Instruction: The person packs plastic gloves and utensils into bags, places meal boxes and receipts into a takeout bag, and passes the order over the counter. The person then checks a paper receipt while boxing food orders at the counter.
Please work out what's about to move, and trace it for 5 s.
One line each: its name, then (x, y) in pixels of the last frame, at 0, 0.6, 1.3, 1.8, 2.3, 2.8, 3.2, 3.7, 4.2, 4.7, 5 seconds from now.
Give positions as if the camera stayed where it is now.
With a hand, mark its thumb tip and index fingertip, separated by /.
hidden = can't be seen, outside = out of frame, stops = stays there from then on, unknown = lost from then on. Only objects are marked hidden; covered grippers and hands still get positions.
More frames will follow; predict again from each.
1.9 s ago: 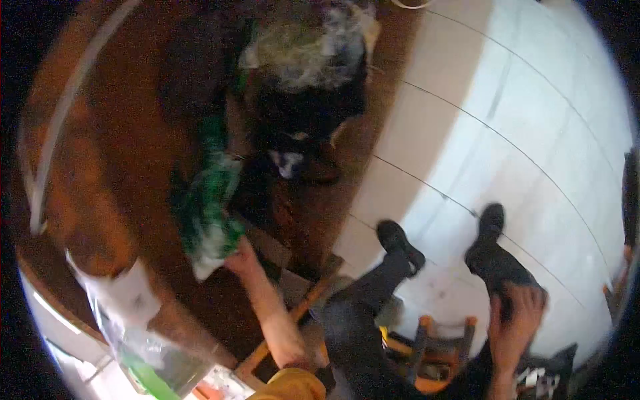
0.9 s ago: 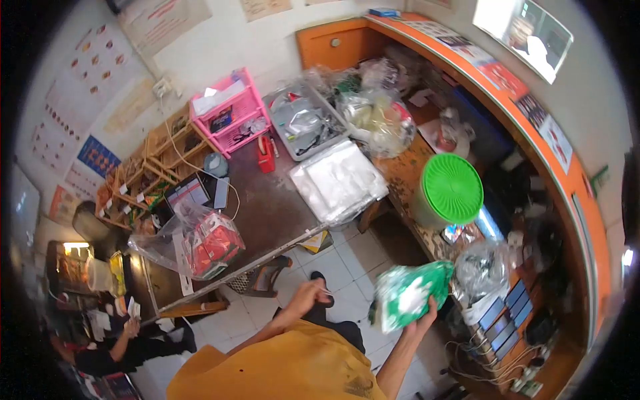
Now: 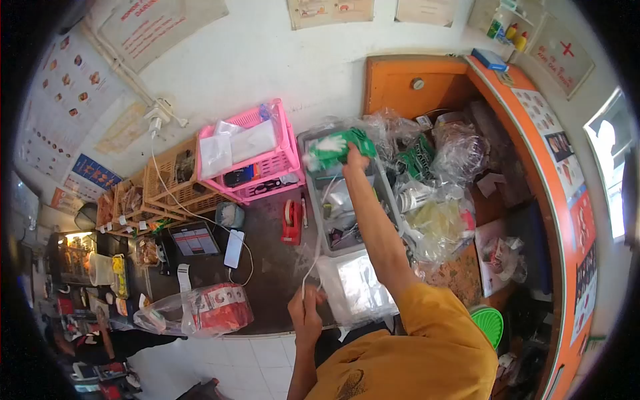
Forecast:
single green glove packet: hidden hidden hidden hidden (321, 150) (316, 222) (331, 257) (322, 284) (340, 290) (355, 277) (317, 274)
thin white strip: (312, 262) (411, 238) (530, 195) hidden hidden hidden hidden hidden hidden hidden hidden
left hand: (310, 288)/(318, 294) (409, 240)/(413, 242) (426, 231)/(430, 225) (424, 270)/(423, 249) (338, 295)/(333, 285) (300, 233)/(310, 229) (310, 246)/(315, 242) (307, 269)/(311, 267) (322, 282)/(321, 272) (336, 273)/(338, 274) (290, 276)/(291, 276)
right hand: (348, 145)/(356, 145) (412, 248)/(403, 235) (543, 198)/(537, 204) (446, 223)/(436, 217) (326, 150)/(323, 147) (323, 216)/(321, 214) (352, 268)/(354, 271) (337, 284)/(332, 283) (335, 299)/(335, 272) (353, 274)/(351, 257) (374, 247)/(371, 239)

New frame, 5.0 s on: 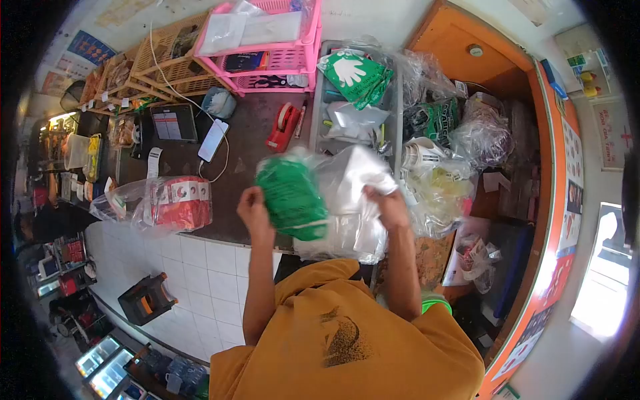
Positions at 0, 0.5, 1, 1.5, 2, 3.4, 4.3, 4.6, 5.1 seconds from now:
single green glove packet: (292, 195) (284, 183) (300, 177) (297, 173) (351, 157) (335, 146) (295, 177) (391, 202) (428, 225)
clear plastic gloves: (355, 180) (347, 123) (347, 122) (348, 120) (371, 117) (363, 130) (355, 128) stops
bunch of black plastic spoons: (359, 160) (359, 160) (359, 160) (359, 160) (368, 158) (413, 163) (366, 162) (375, 159) (375, 159)
clear bag of plastic scraps: (438, 186) (438, 186) (438, 186) (438, 186) (438, 186) (438, 186) (438, 186) (438, 186) (438, 206)
left hand: (261, 187)/(263, 188) (251, 182)/(252, 183) (267, 180)/(268, 179) (262, 180)/(263, 179) (349, 131)/(366, 121) (349, 134)/(338, 122) (265, 146)/(261, 139) (382, 177)/(381, 166) (348, 169)/(346, 154)
right hand: (366, 188)/(366, 178) (344, 132)/(346, 120) (352, 127)/(349, 118) (359, 125)/(356, 119) (368, 154)/(387, 132) (429, 186)/(427, 176) (382, 181)/(377, 163) (390, 201)/(394, 165) (439, 218)/(443, 208)

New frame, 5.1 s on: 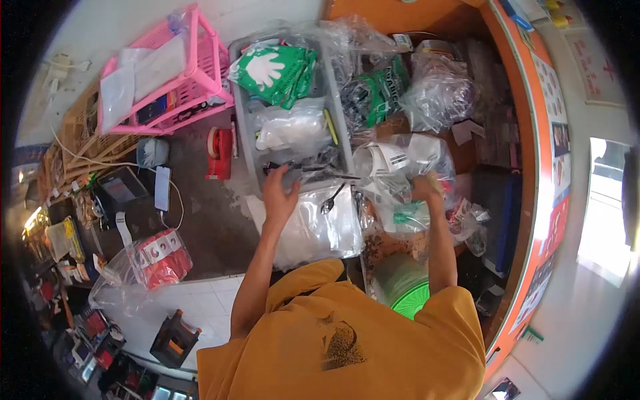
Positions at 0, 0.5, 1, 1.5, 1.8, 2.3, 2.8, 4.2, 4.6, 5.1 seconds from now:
bunch of black plastic spoons: (315, 164) (309, 166) (320, 162) (359, 172) (344, 163) (330, 179) (417, 171) (328, 257) (345, 244) (348, 258)
clear plastic spoon wrapper: hidden hidden hidden hidden hidden (305, 194) (263, 200) (325, 233) (335, 223) (336, 241)
small knotted takeout bag: (468, 223) (468, 223) (468, 223) (468, 223) (468, 223) (468, 223) (468, 223) (481, 230) (494, 245) (568, 311)
left hand: (293, 183)/(285, 168) (295, 146)/(293, 136) (247, 122)/(247, 121) (241, 117)/(240, 117) (262, 135)/(228, 121) (315, 171)/(316, 169) (262, 199)/(280, 195) (323, 242)/(338, 239) (334, 228)/(349, 228) (340, 237)/(357, 237)
right hand: (411, 195)/(414, 182) (321, 175)/(318, 159) (346, 175)/(333, 163) (379, 180)/(372, 172) (351, 165)/(346, 159) (330, 163)/(331, 160) (418, 156)/(426, 148) (469, 227)/(487, 226) (489, 248)/(489, 244) (591, 305)/(591, 297)

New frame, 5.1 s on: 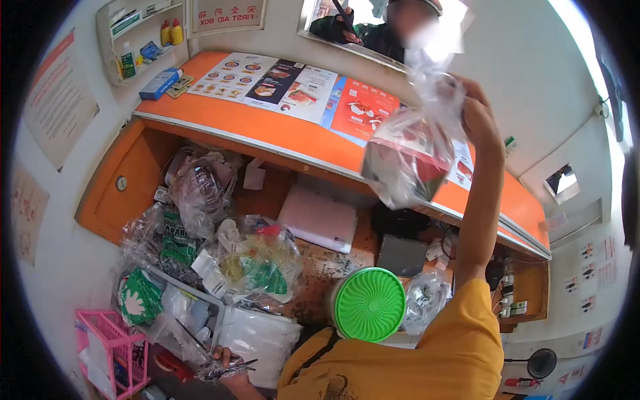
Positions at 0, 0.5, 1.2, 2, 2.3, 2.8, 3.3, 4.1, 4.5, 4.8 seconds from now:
bunch of black plastic spoons: (218, 364) (226, 356) (209, 331) (215, 332) (195, 339) (230, 378) (215, 344) (201, 359) (208, 354) (190, 319)
clear plastic spoon wrapper: (203, 362) (199, 368) (193, 376) outside outside outside outside (221, 399) outside outside
small knotted takeout bag: (408, 155) (376, 113) (325, 164) hidden hidden hidden hidden hidden hidden hidden
left hand: (205, 358)/(210, 350) (212, 357)/(213, 350) (201, 355)/(195, 355) (209, 399)/(206, 399) (216, 398)/(212, 393) (210, 396)/(207, 391) outside (215, 393)/(195, 384) (219, 392)/(210, 389) outside
right hand: (447, 84)/(437, 83) (388, 83)/(387, 79) (212, 345)/(213, 345) (203, 337)/(205, 340) (183, 374)/(178, 364) (220, 399)/(223, 387) (207, 364)/(223, 358) (197, 370)/(210, 373) (198, 362)/(210, 371) (192, 334)/(187, 328)

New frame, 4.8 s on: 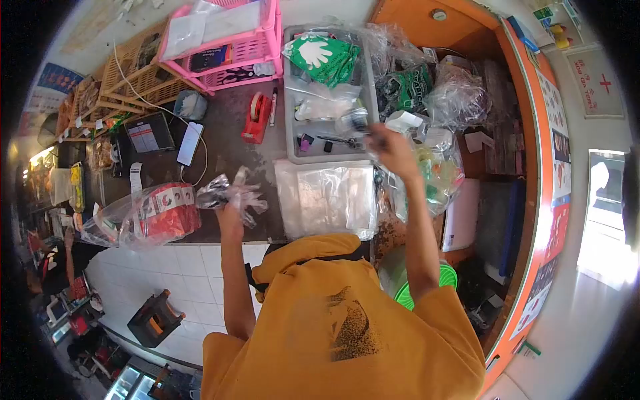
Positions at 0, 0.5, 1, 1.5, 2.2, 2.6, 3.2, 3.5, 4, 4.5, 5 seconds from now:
bunch of black plastic spoons: (365, 130) (316, 141) (332, 142) (332, 142) (332, 142) (332, 142) (332, 142) (332, 142) hidden hidden hidden
clear plastic spoon wrapper: (228, 194) (254, 169) (264, 156) (296, 141) (252, 159) (385, 157) (440, 150) hidden hidden hidden hidden
clear takeout bag with red meal boxes: (158, 213) (158, 213) (158, 213) (158, 213) (158, 213) (158, 213) (158, 213) (158, 213) (149, 221) (178, 209) (158, 216)
clear bag of plastic scraps: (425, 170) (425, 170) (425, 170) (425, 170) (425, 170) (425, 170) (418, 183) (403, 188) stops
left hand: (239, 189)/(239, 184) (266, 169)/(272, 162) (273, 159)/(282, 151) (292, 168)/(297, 151) (250, 177)/(246, 169) (351, 195)/(345, 168) (200, 266)/(197, 258) (121, 268)/(110, 272) (83, 244)/(83, 237) (151, 233)/(142, 209) (98, 242)/(95, 239)
right hand: (370, 141)/(371, 133) (324, 142)/(314, 128) (298, 155)/(310, 135) (302, 161)/(304, 164) (309, 151)/(312, 132) (383, 167)/(381, 158) (440, 161)/(440, 153) (402, 126)/(404, 122) (97, 246)/(92, 216) (97, 237)/(95, 221) (73, 248)/(75, 240)

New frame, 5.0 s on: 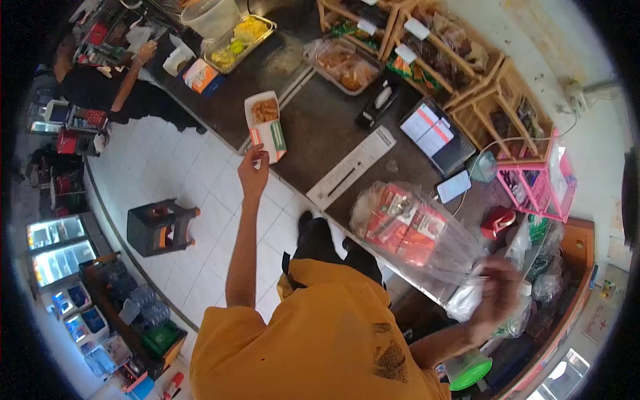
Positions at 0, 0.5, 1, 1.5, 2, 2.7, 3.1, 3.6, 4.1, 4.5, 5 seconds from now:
white and orange fried chicken box: (265, 127) (291, 135) (293, 135) (289, 145) (281, 147) (279, 150) (280, 148) (283, 148) (323, 180) (301, 190) (246, 187)
left hand: (266, 154)/(261, 145) (251, 128)/(250, 128) (271, 122)/(269, 131) (273, 117)/(273, 122) (268, 130)/(269, 129) (265, 142)/(271, 137) (267, 140)/(271, 136) (270, 137)/(273, 137) (327, 157)/(334, 165) (311, 182)/(315, 181) (244, 175)/(252, 174)
right hand: (486, 276)/(488, 263) (282, 152)/(287, 157) (292, 113)/(315, 111) (299, 145)/(299, 127) (282, 153)/(289, 155) (283, 155)/(286, 156) (279, 150)/(291, 155) (277, 153)/(296, 155) (317, 201)/(356, 186) (387, 188)/(394, 180) (377, 102)/(374, 112)

